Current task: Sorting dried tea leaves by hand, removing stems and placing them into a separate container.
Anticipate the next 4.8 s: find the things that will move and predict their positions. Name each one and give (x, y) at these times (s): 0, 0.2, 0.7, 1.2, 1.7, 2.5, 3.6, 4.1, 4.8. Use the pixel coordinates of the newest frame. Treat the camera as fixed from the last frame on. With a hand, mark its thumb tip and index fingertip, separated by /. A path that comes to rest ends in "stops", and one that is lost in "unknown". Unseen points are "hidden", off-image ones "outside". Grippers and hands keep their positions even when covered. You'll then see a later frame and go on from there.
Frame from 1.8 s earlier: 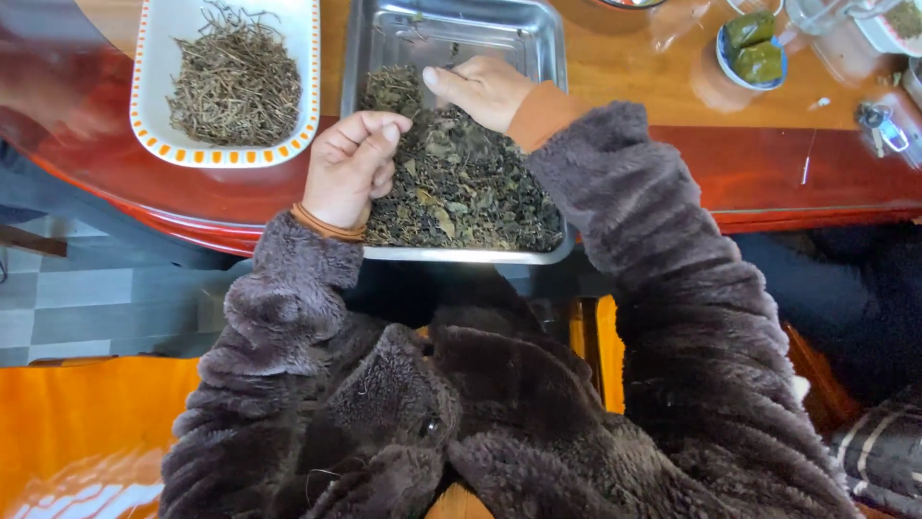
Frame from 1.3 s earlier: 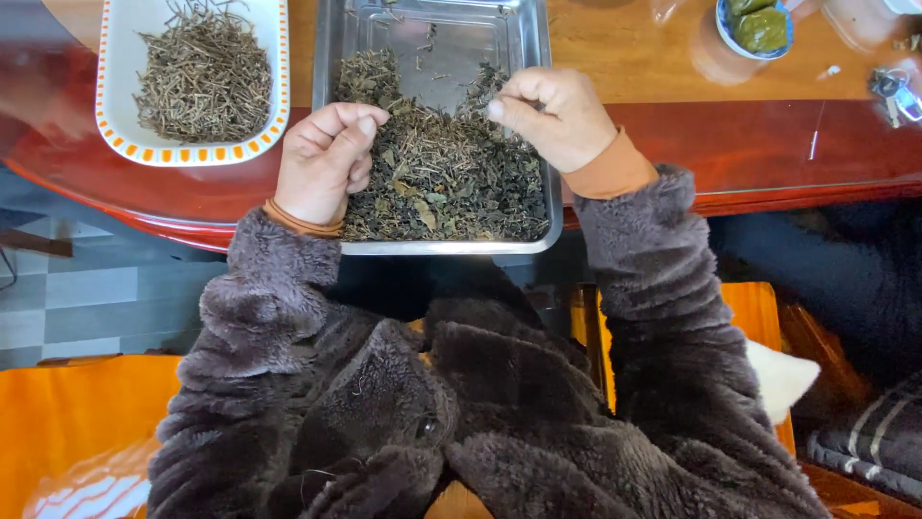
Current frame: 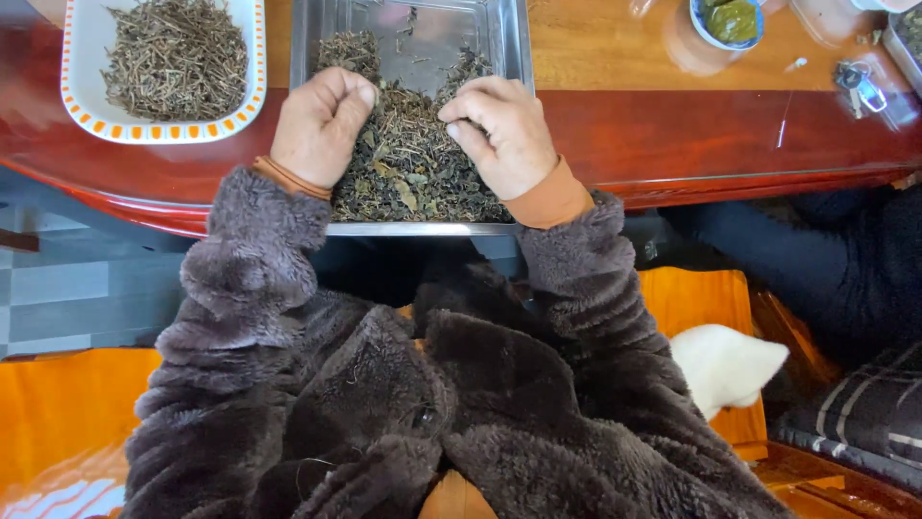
left hand: (370, 91)/(377, 103) (384, 108)/(386, 126) (387, 128)/(396, 128) (384, 134)/(393, 116) (390, 138)/(396, 127) (341, 116)/(338, 105) (393, 134)/(389, 141) (379, 124)/(379, 132) (369, 127)/(374, 117)
right hand: (455, 122)/(446, 118) (422, 127)/(411, 98) (403, 134)/(406, 146) (437, 120)/(427, 101) (398, 136)/(407, 149) (400, 159)/(416, 126) (395, 141)/(405, 151) (417, 132)/(413, 128) (427, 129)/(423, 124)

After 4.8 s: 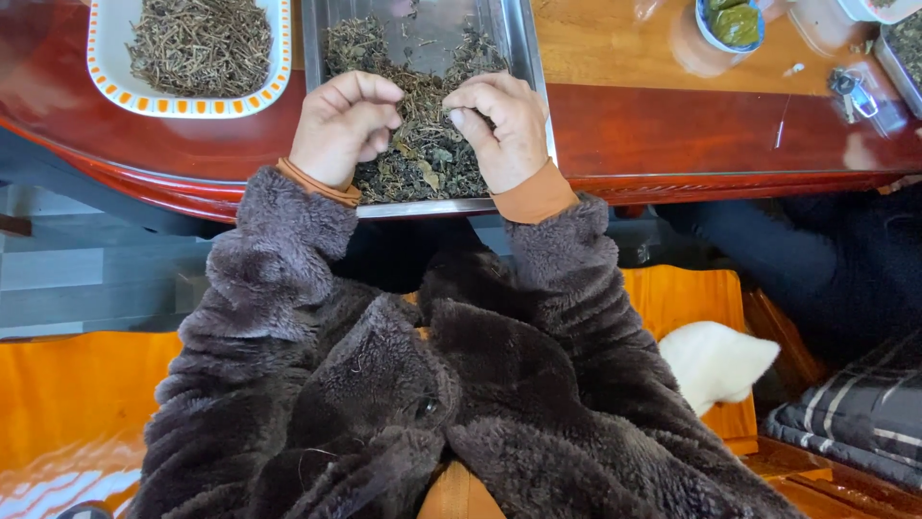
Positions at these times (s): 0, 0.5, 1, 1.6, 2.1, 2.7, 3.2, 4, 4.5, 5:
thin pale tea stem: hidden (430, 126) (429, 118) (432, 121) (409, 83) hidden hidden hidden hidden hidden
left hand: (393, 107)/(399, 97) (424, 129)/(423, 126) (423, 114)/(425, 120) (429, 121)/(414, 126) (399, 84)/(387, 96) (366, 63)/(364, 88) (366, 70)/(350, 88) (361, 69)/(375, 69) (371, 78)/(384, 75) (374, 78)/(388, 77)
right hand: (451, 110)/(447, 105) (474, 108)/(474, 103) (510, 105)/(506, 102) (473, 105)/(472, 111) (458, 109)/(463, 101) (482, 71)/(481, 78) (436, 100)/(447, 103) (460, 75)/(458, 88) (449, 107)/(459, 126) (473, 83)/(474, 93)

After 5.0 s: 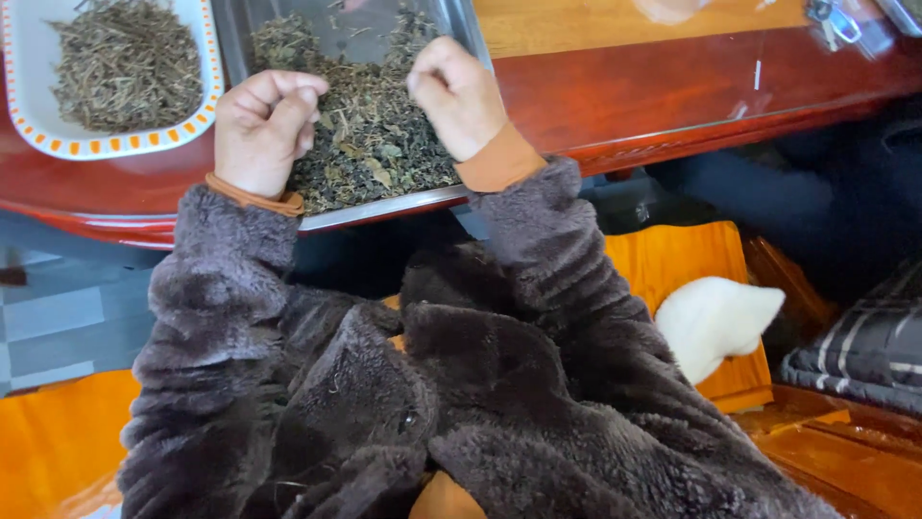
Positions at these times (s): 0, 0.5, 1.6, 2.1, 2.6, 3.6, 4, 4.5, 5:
left hand: (309, 88)/(324, 84) (360, 107)/(324, 130) (321, 91)/(323, 96) (315, 87)/(308, 96) (314, 86)/(307, 98) (302, 90)/(294, 106) (289, 92)/(307, 84) (300, 96)/(315, 89) (337, 107)/(332, 122)
right hand: (416, 77)/(418, 87) (436, 76)/(440, 78) (370, 92)/(370, 103) (374, 94)/(375, 106) (373, 105)/(375, 106) (385, 83)/(376, 87) (368, 126)/(378, 135) (373, 92)/(385, 103) (363, 102)/(371, 110)

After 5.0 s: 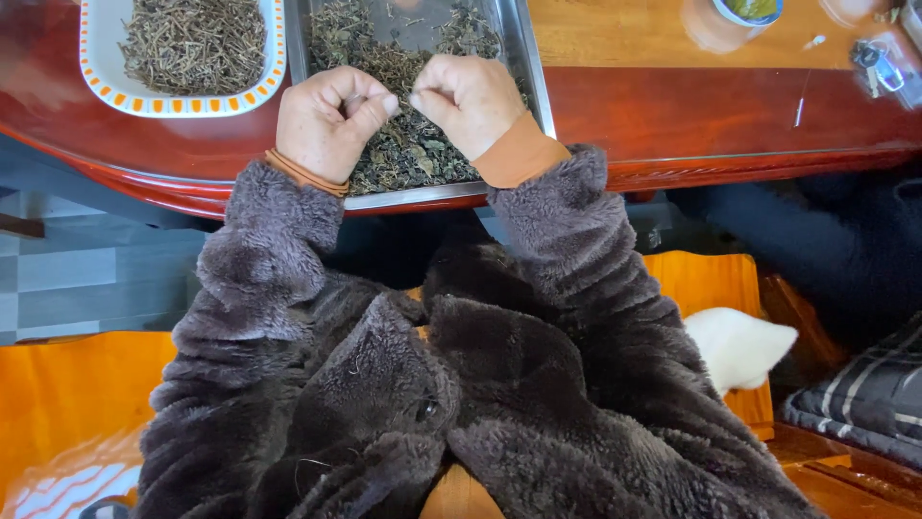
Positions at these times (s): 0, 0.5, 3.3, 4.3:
left hand: (394, 95)/(386, 110) (361, 76)/(376, 100) unknown
right hand: (417, 94)/(424, 102) (432, 100)/(437, 114) (517, 54)/(527, 11) (520, 66)/(537, 25)

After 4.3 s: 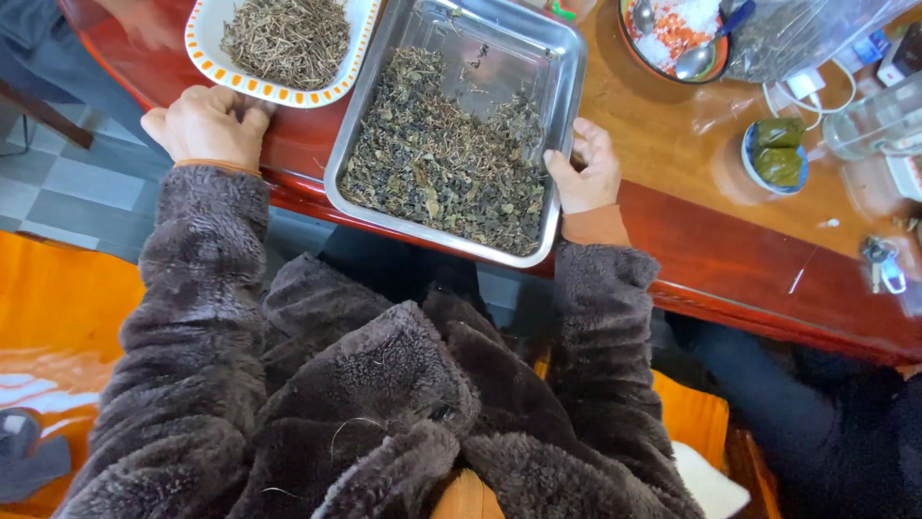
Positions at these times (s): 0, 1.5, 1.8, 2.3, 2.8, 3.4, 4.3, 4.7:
left hand: (264, 101)/(250, 111) (389, 115)/(359, 135) (343, 115)/(338, 118) (373, 125)/(364, 132) (392, 118)/(386, 128) (436, 140)/(430, 145) (433, 137)/(428, 146) (437, 144)/(428, 154)
right hand: (550, 152)/(575, 125) (552, 154)/(574, 128) (554, 157)/(573, 130) (553, 155)/(572, 128) (552, 154)/(572, 125) (423, 171)/(445, 160) (444, 168)/(455, 152) (451, 154)/(451, 163)

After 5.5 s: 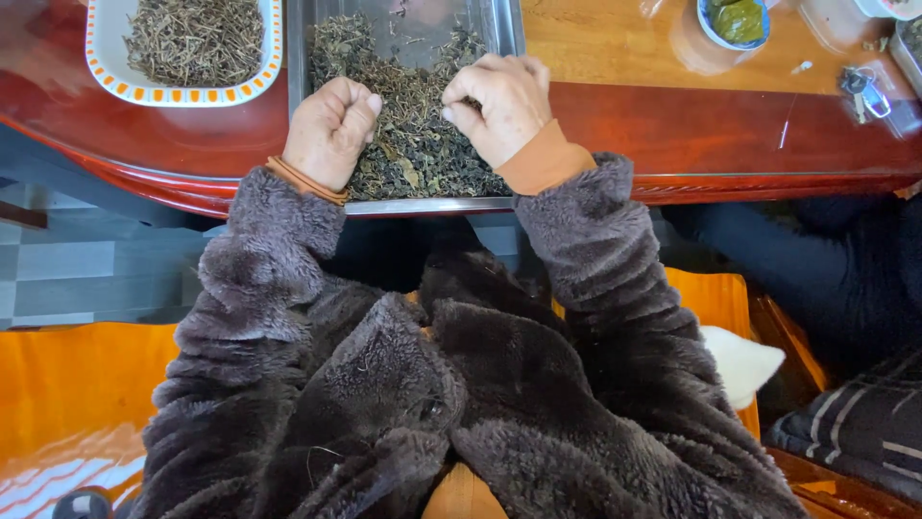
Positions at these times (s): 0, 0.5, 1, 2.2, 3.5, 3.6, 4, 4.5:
left hand: (373, 96)/(372, 120) (389, 107)/(385, 125) (373, 94)/(370, 114) (326, 90)/(347, 73) (338, 93)/(355, 75) (341, 86)/(357, 69) (378, 81)/(384, 77) (429, 103)/(410, 123)
right hand: (445, 107)/(449, 112) (391, 112)/(410, 121) (434, 94)/(451, 112) (410, 97)/(411, 99) (450, 60)/(436, 66) (451, 60)/(437, 65) (450, 61)/(441, 60) (411, 77)/(412, 84)

